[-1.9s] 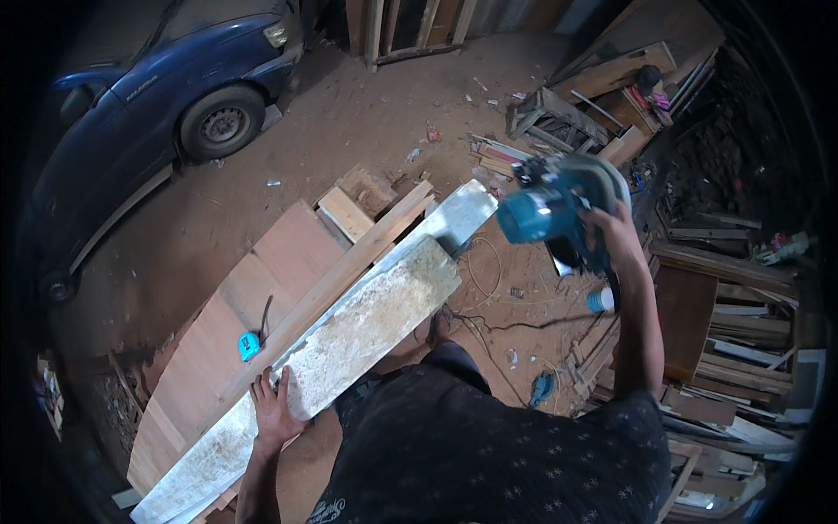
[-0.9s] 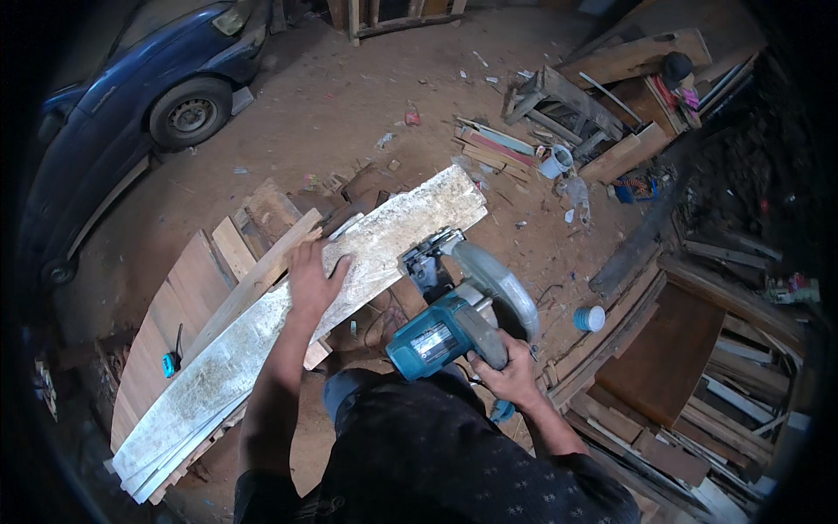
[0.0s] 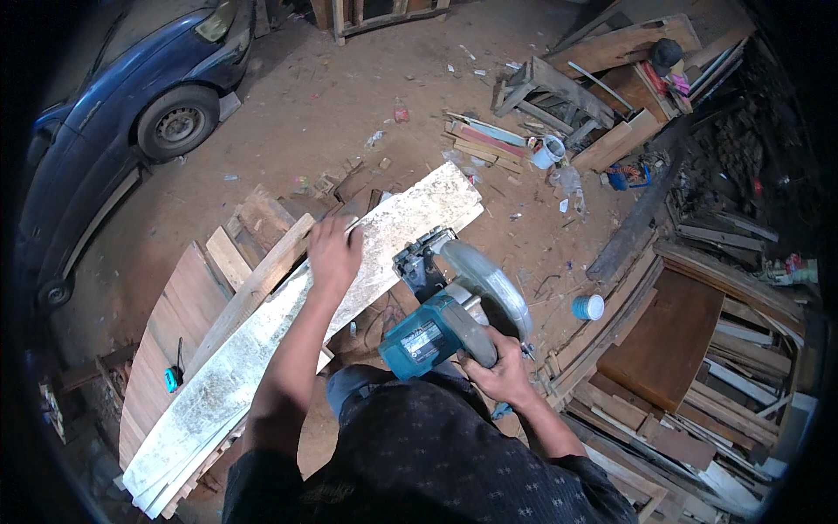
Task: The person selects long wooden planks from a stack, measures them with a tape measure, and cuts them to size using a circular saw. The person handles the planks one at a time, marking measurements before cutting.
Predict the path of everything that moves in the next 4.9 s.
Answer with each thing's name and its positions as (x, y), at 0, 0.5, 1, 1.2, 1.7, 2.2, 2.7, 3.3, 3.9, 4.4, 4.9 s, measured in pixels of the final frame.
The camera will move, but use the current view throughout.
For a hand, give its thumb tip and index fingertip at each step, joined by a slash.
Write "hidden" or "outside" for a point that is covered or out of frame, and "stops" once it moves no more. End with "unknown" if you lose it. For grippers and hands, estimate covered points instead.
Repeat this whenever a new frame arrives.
teal circular saw: (453, 312) (433, 304) (427, 297) (426, 293) (412, 282) (392, 262) (384, 244) (386, 230) (508, 284) (534, 363) (515, 330)
long stained white plank: (275, 325) (267, 332) (267, 328) (267, 329) (266, 331) (260, 331) (245, 351) (230, 368) (237, 363) (303, 354) (254, 362)
left hand: (364, 229)/(351, 220) (377, 271)/(337, 236) (377, 267)/(337, 237) (376, 266)/(336, 237) (377, 265)/(337, 238) (358, 257)/(339, 237) (318, 232)/(329, 238) (292, 225)/(325, 236) (359, 232)/(355, 219) (407, 221)/(403, 218) (400, 283)/(381, 213)
right hand: (465, 358)/(469, 332) (457, 350)/(459, 325) (450, 339)/(453, 317) (447, 334)/(450, 313) (436, 320)/(441, 302) (420, 299)/(425, 281) (392, 273)/(399, 247) (369, 244)/(378, 225) (495, 325)/(503, 299) (527, 375)/(530, 371) (514, 343)/(517, 336)

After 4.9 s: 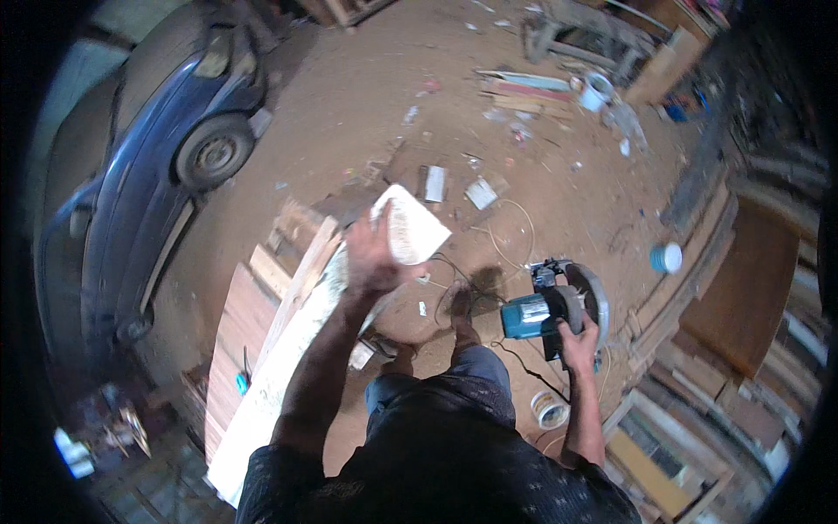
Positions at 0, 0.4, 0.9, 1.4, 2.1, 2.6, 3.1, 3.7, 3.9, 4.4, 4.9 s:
teal circular saw: (557, 310) (534, 258) (241, 236) (238, 310) (245, 320) stops
long stained white plank: (281, 367) (281, 397) (265, 428) (258, 433) (256, 435) (271, 425) (291, 439) (285, 472) (296, 478) (325, 490) (330, 495)
left hand: (423, 271)/(386, 205) (391, 347)/(350, 291) (360, 381)/(325, 338) (304, 414)/(287, 406) (277, 430)/(270, 436) (280, 427)/(287, 417) (305, 448)/(310, 430) (283, 488)/(280, 463) (300, 496)/(295, 471) (332, 496)/(325, 477) (337, 498)/(336, 485)
right hand: (562, 322)/(569, 312) (567, 262)/(567, 239) (316, 250)/(292, 228) (281, 317)/(281, 312) (303, 353)/(295, 345) (349, 300)/(369, 270) (452, 280)/(458, 268) (450, 345)/(468, 318) (407, 368)/(427, 341) (345, 382)/(359, 355) (317, 423)/(330, 403)

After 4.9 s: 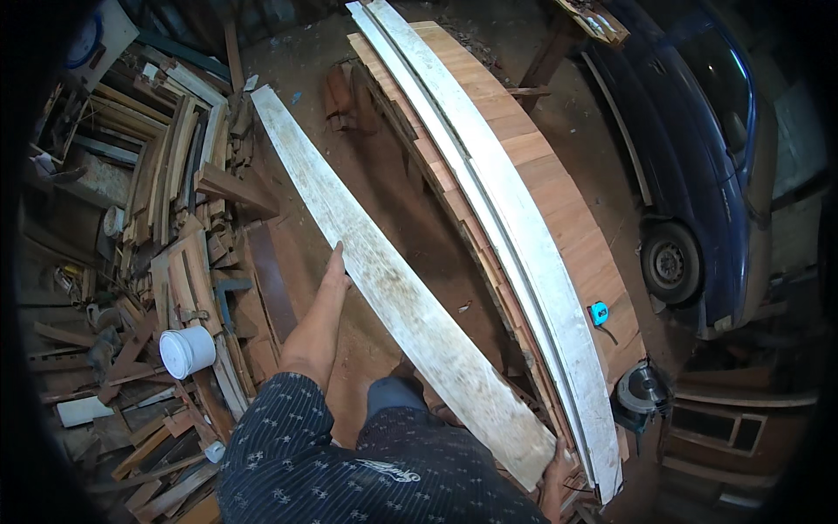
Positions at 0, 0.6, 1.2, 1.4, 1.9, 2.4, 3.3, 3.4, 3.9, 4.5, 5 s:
long stained white plank: (377, 272) (376, 301) (339, 340) (339, 350) (336, 360) (294, 242) stops
turquoise tape measure: (598, 313) (598, 313) (598, 313) (598, 313) (598, 313) (598, 313) (598, 313) (598, 313) (598, 313) (594, 310) (604, 335)
left hand: (343, 240)/(359, 244) (440, 401)/(453, 403) (399, 454)/(406, 447) (386, 451)/(395, 448) (366, 436)/(369, 438) (360, 470)/(365, 470) (374, 439)/(373, 437) (403, 428)/(397, 425) (586, 354)/(585, 343) (586, 321)/(586, 298) (598, 344)/(592, 322)
right hand: (562, 440)/(559, 444) (501, 405)/(486, 409) (423, 438)/(424, 436) (411, 440)/(414, 439) (435, 453)/(438, 454) (432, 474)/(437, 474) (591, 451)/(596, 442) (599, 431)/(602, 425) (603, 410)/(602, 408) (615, 440)/(614, 435) (615, 426)/(614, 425)

